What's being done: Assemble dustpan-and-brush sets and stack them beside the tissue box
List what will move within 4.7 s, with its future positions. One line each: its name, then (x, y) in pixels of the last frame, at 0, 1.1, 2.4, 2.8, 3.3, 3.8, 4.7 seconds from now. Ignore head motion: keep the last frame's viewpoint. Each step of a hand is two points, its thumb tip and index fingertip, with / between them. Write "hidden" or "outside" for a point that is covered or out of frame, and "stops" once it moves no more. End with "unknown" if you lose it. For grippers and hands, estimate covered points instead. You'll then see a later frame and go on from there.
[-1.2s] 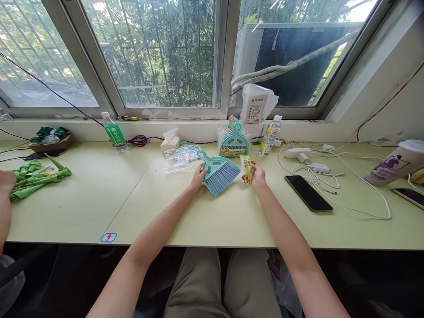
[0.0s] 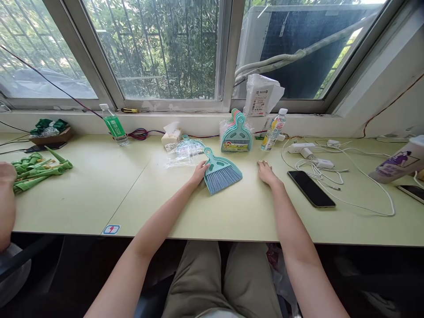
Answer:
teal dustpan: (221, 172) (224, 175) (213, 174) (213, 178) (212, 178) (212, 178) (216, 180)
small teal hand brush: (221, 173) (222, 176) (247, 161) (250, 177) (251, 176) (250, 177) (233, 181)
left hand: (210, 164)/(212, 163) (214, 164)/(218, 162) (200, 160)/(204, 163) (200, 164)/(203, 167) (198, 160)/(198, 162) (196, 160)/(198, 161) (207, 169)/(205, 172)
right hand: (261, 169)/(257, 161) (221, 166)/(224, 167) (247, 153)/(250, 155) (250, 166)/(251, 167) (258, 161)/(255, 162) (249, 167)/(252, 165) (229, 170)/(232, 171)

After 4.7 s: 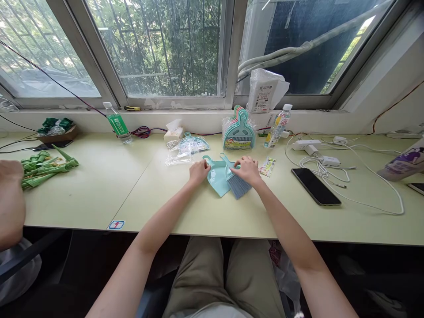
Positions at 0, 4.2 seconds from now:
teal dustpan: (219, 178) (236, 178)
left hand: (209, 166)/(208, 170) (214, 172)/(218, 172)
right hand: (231, 167)/(235, 169) (244, 258)/(240, 259)

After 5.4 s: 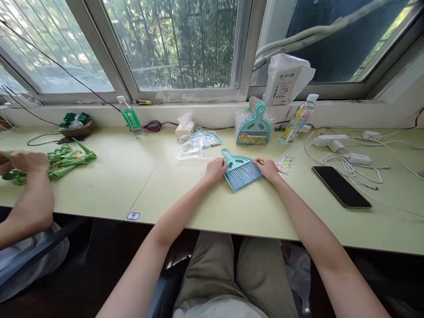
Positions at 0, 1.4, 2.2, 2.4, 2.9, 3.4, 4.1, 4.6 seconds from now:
teal dustpan: (240, 171) (234, 163) (233, 163) (232, 160) (230, 159) (231, 161) (236, 161) (235, 162)
small teal hand brush: (240, 172) (234, 164) (233, 164) (230, 161) (228, 160) (229, 161) (234, 160) (235, 160)
colorful label card: (285, 163) (281, 163) (264, 156) (242, 163) (234, 171) (236, 177) (242, 167) (241, 167)
left hand: (227, 164)/(226, 168) (224, 160)/(223, 158) (223, 158)/(222, 157) (223, 157)/(221, 156) (223, 157)/(220, 155) (225, 157)/(222, 156) (235, 162)/(226, 156) (235, 166)/(227, 156)
right hand: (254, 162)/(253, 163) (279, 161)/(280, 159) (269, 150)/(264, 153) (244, 158)/(240, 154) (231, 167)/(233, 157) (237, 168)/(232, 159) (248, 159)/(249, 160) (247, 160)/(250, 158)

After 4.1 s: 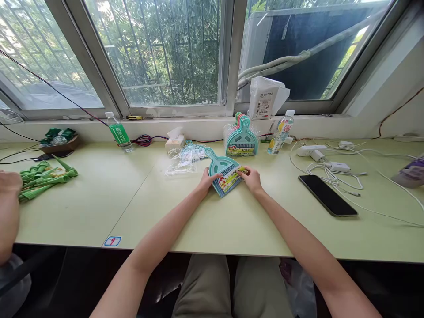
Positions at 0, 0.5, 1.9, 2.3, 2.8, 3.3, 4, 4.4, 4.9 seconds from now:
clear plastic bag: (182, 163) (182, 163) (182, 163) (182, 163) (182, 163) (182, 163) (188, 166) (197, 163) (193, 148)
left hand: (223, 174)/(215, 168) (224, 178)/(216, 168) (222, 174)/(215, 166) (223, 175)/(216, 167) (223, 175)/(217, 167) (199, 163)/(197, 159) (198, 171)/(201, 170) (196, 171)/(201, 167) (196, 169)/(203, 154)
right hand: (237, 170)/(238, 171) (236, 172)/(239, 169) (232, 172)/(234, 168) (231, 174)/(232, 172) (231, 174)/(232, 172) (233, 172)/(235, 171) (232, 176)/(233, 173) stops

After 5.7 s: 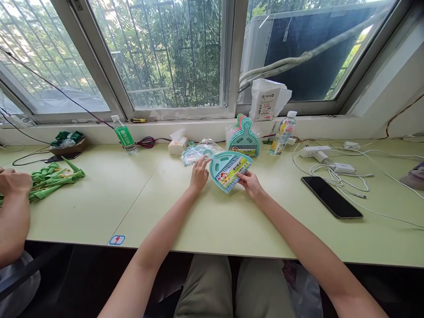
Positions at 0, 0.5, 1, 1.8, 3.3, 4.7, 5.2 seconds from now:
clear plastic bag: (207, 152) (215, 154) (219, 154) (230, 156) (232, 161) stops
left hand: (204, 170)/(211, 159) (208, 169)/(218, 165) (210, 164)/(207, 154) (222, 168)/(227, 169) (228, 177)/(226, 172) stops
right hand: (236, 172)/(237, 171) (234, 172)/(236, 171) (235, 172)/(236, 170) (237, 170)/(240, 170) (246, 165)/(242, 168) (239, 170)/(239, 168) (238, 170)/(238, 168)

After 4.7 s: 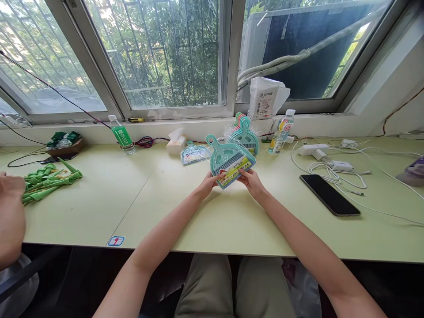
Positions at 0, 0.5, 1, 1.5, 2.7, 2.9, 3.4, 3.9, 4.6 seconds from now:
teal dustpan: (230, 163) (230, 163) (233, 160) (233, 159) (222, 166) (233, 158) stops
small teal hand brush: (229, 161) (229, 161) (231, 158) (231, 158) (221, 164) (232, 156) stops
clear plastic bag: (230, 161) (230, 162) (233, 164) (233, 165) (223, 170) (234, 162) stops
left hand: (226, 175)/(226, 169) (225, 174)/(224, 169) (231, 177)/(234, 171) (227, 174)/(232, 169) (219, 165)/(227, 167) (214, 161)/(228, 164) (225, 174)/(225, 170) stops

